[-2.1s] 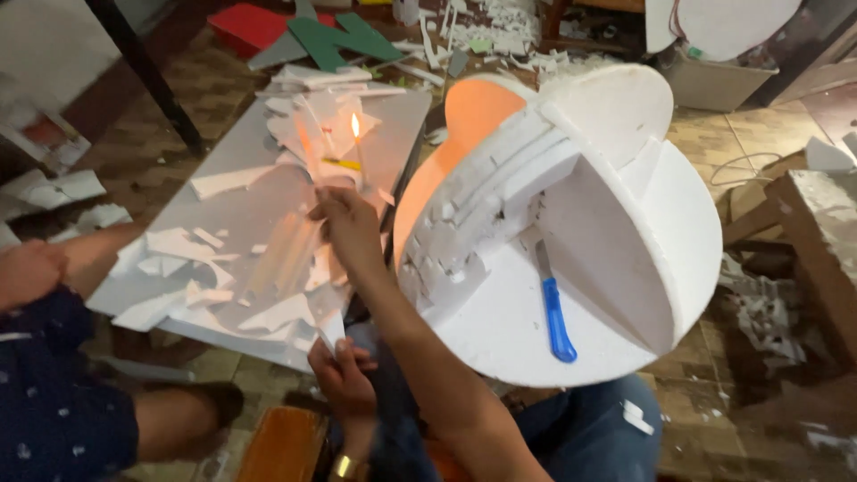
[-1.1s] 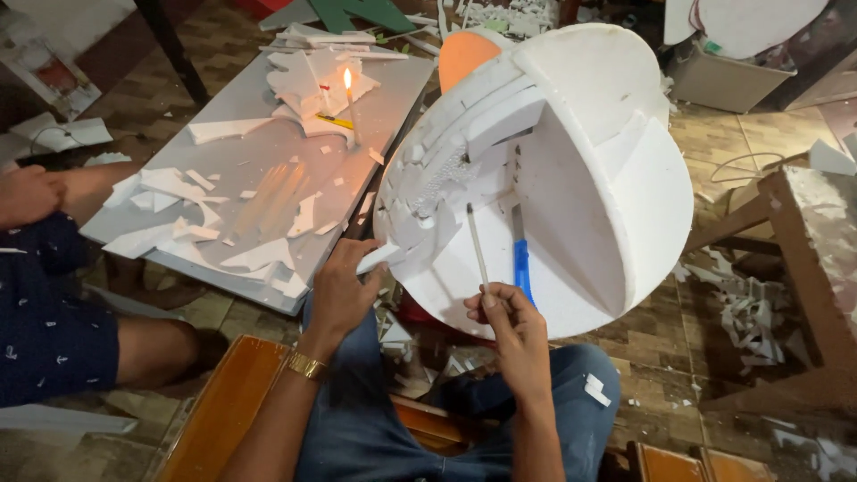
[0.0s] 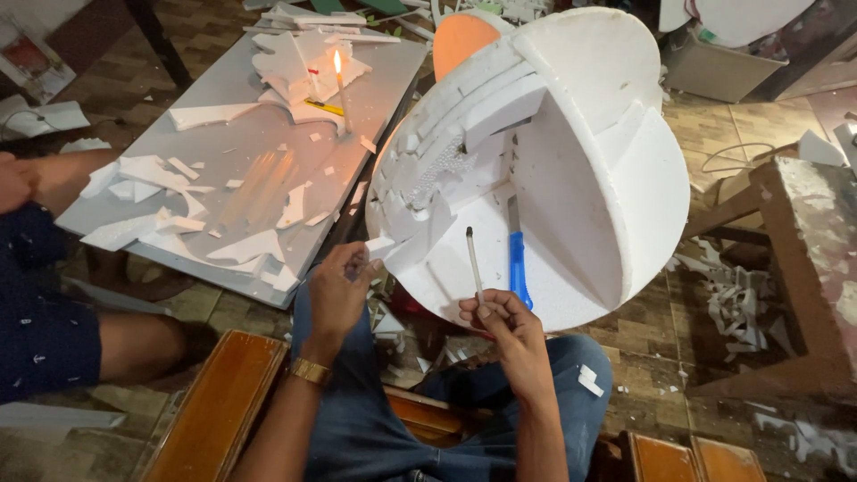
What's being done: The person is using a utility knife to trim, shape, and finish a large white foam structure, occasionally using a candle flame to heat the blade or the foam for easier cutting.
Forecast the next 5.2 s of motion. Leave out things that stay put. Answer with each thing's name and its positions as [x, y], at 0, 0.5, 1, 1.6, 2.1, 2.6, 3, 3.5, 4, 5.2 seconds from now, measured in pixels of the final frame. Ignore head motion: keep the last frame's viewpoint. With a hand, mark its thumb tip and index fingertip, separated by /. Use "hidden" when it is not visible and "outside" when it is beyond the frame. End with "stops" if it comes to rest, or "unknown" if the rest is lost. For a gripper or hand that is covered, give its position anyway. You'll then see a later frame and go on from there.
glue stick with blackened tip: [475, 266] [472, 266] [475, 268] [470, 272] [462, 274] [446, 274] [418, 268] [404, 265] [404, 251] [434, 271]
small white foam wedge: [380, 248] [377, 249] [380, 247] [382, 239] [383, 237] [380, 239] [353, 232] [356, 230] [359, 232] [386, 243]
left hand: [378, 270]/[366, 252] [370, 261]/[367, 233] [367, 260]/[374, 221] [385, 253]/[371, 227] [383, 252]/[373, 222] [381, 249]/[372, 225] [345, 241]/[355, 212] [350, 238]/[358, 211] [354, 239]/[359, 210] [385, 244]/[372, 231]
right hand: [484, 311]/[478, 298] [484, 311]/[477, 299] [487, 312]/[479, 298] [482, 316]/[473, 304] [475, 318]/[467, 305] [473, 308]/[455, 297] [440, 283]/[430, 294] [410, 280]/[408, 294] [420, 257]/[416, 271] [442, 287]/[443, 295]

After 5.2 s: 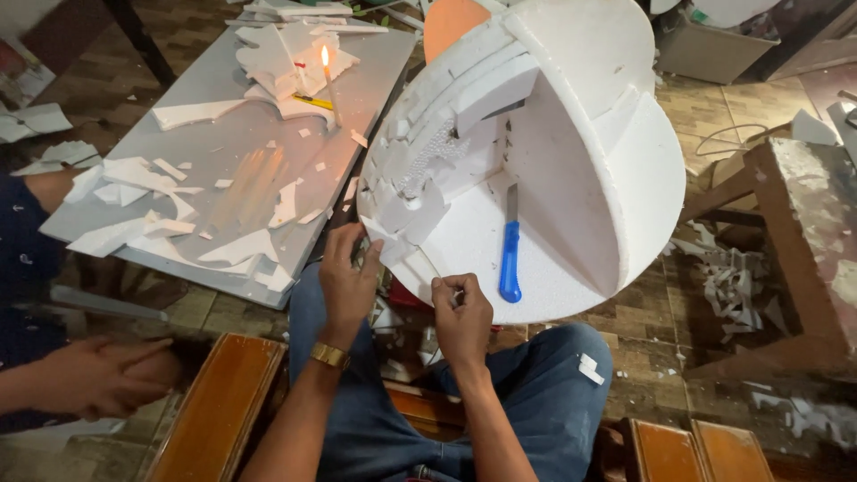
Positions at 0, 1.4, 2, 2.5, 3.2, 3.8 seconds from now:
glue stick with blackened tip: [431, 265] hidden [442, 251] [410, 247] [413, 245] [419, 247]
left hand: [381, 240]/[367, 226] [387, 244]/[360, 193] [392, 250]/[348, 189] [381, 248]/[369, 229] [403, 239]/[356, 189] [403, 246]/[357, 191]
right hand: [439, 281]/[441, 289] [420, 257]/[418, 252] [455, 265]/[453, 267] [418, 254]/[410, 256] [422, 256]/[414, 257] [428, 255]/[417, 256]

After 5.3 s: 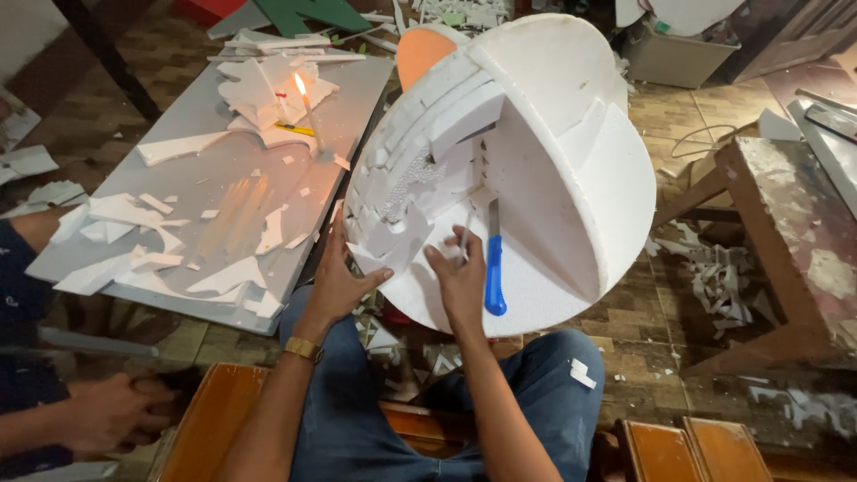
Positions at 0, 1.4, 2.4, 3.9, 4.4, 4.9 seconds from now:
glue stick with blackened tip: [466, 230] [444, 214] [449, 206] hidden [440, 215] [439, 216]
left hand: [396, 271]/[340, 206] [387, 265]/[343, 202] [387, 267]/[343, 210] [403, 256]/[340, 206] [388, 265]/[345, 211] [375, 268]/[355, 260]
right hand: [428, 251]/[456, 230] [413, 210]/[436, 202] [413, 211]/[438, 196] [452, 218]/[454, 224] [420, 226]/[429, 208] [419, 225]/[425, 211]

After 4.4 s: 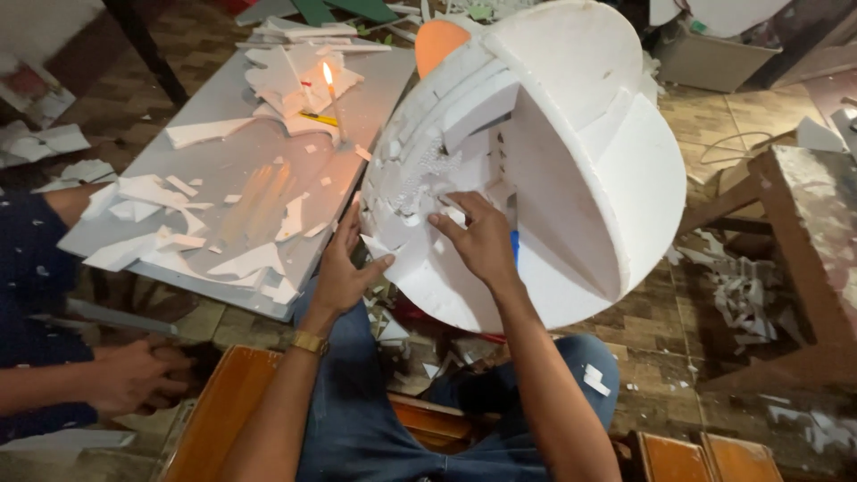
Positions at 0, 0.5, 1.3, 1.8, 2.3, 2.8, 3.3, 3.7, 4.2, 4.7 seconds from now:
large round white foam structure: [522, 169] [522, 169] [522, 169] [522, 169] [522, 169] [522, 169] [514, 182] [508, 178] stops
left hand: [397, 258]/[357, 202] [385, 260]/[365, 252] [388, 257]/[342, 207] [389, 261]/[343, 200] [402, 262]/[356, 207] [404, 260]/[356, 203] [398, 256]/[354, 189] [398, 254]/[353, 184] [392, 252]/[355, 195] [381, 257]/[344, 183]
right hand: [432, 220]/[442, 202] [431, 219]/[437, 206] [430, 220]/[436, 208] [430, 213]/[437, 202] [425, 205]/[431, 199] [421, 205]/[428, 197] [424, 199]/[433, 192] [442, 192]/[443, 183] [421, 197]/[429, 190] [388, 330]/[376, 330]

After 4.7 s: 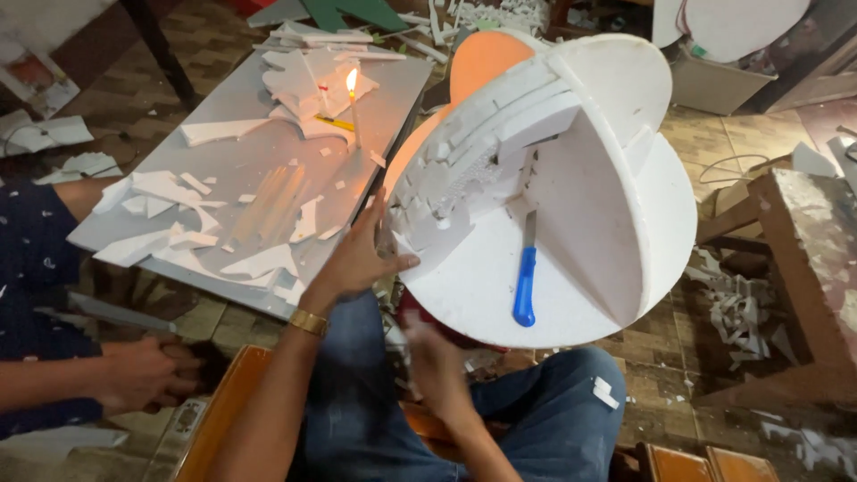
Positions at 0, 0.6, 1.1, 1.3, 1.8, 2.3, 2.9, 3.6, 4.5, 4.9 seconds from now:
blue-handled knife: [528, 268] [528, 268] [524, 270] [528, 276] [426, 284] [420, 276] [415, 269] [408, 268] [408, 277] [410, 275]
left hand: [413, 264]/[379, 189] [383, 265]/[369, 252] [412, 266]/[394, 254] [418, 272]/[374, 230] [417, 268]/[385, 215] [421, 266]/[388, 214] [420, 265]/[388, 218] [415, 265]/[380, 220] [422, 266]/[368, 189] [412, 258]/[394, 181]
right hand: [415, 337]/[402, 337] [419, 320]/[418, 306] [509, 293]/[534, 279] [534, 315]/[536, 304] [436, 318]/[435, 282] [428, 312]/[428, 278] [422, 304]/[422, 267] [416, 309]/[421, 265] [414, 305]/[418, 273] [417, 311]/[421, 281]

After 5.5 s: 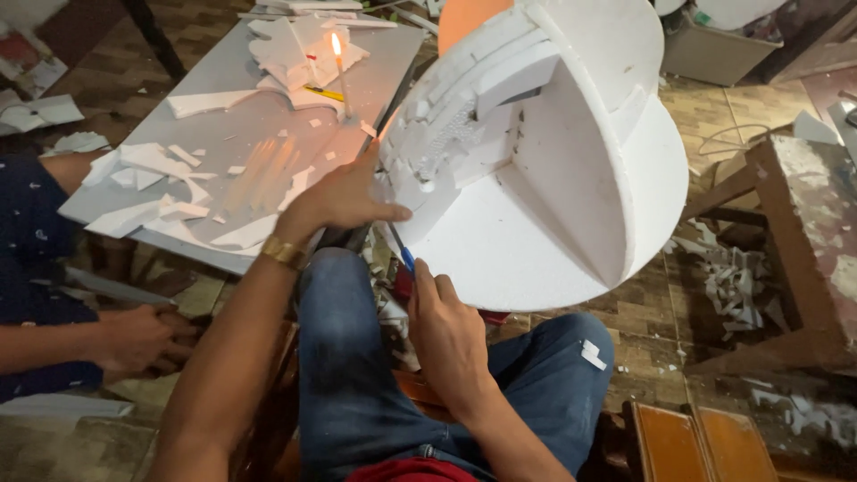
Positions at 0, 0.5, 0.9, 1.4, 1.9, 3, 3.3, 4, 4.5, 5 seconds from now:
blue-handled knife: [406, 256] [395, 239] [396, 237] [395, 240] [394, 253] [457, 288] [458, 283] stops
left hand: [398, 219]/[381, 143] [393, 221]/[374, 138] [395, 221]/[373, 138] [394, 223]/[376, 141] [390, 224]/[374, 143] [411, 235]/[355, 189] [397, 239]/[353, 198] [397, 238]/[346, 201] [401, 234]/[365, 167] [433, 268]/[394, 235]
right hand: [420, 293]/[423, 258] [416, 287]/[404, 243] [418, 287]/[405, 241] [416, 291]/[404, 244] [415, 301]/[402, 255] [472, 315]/[470, 303] [474, 311]/[471, 302] [472, 311]/[467, 303] [478, 312]/[471, 302] [469, 316]/[470, 298]

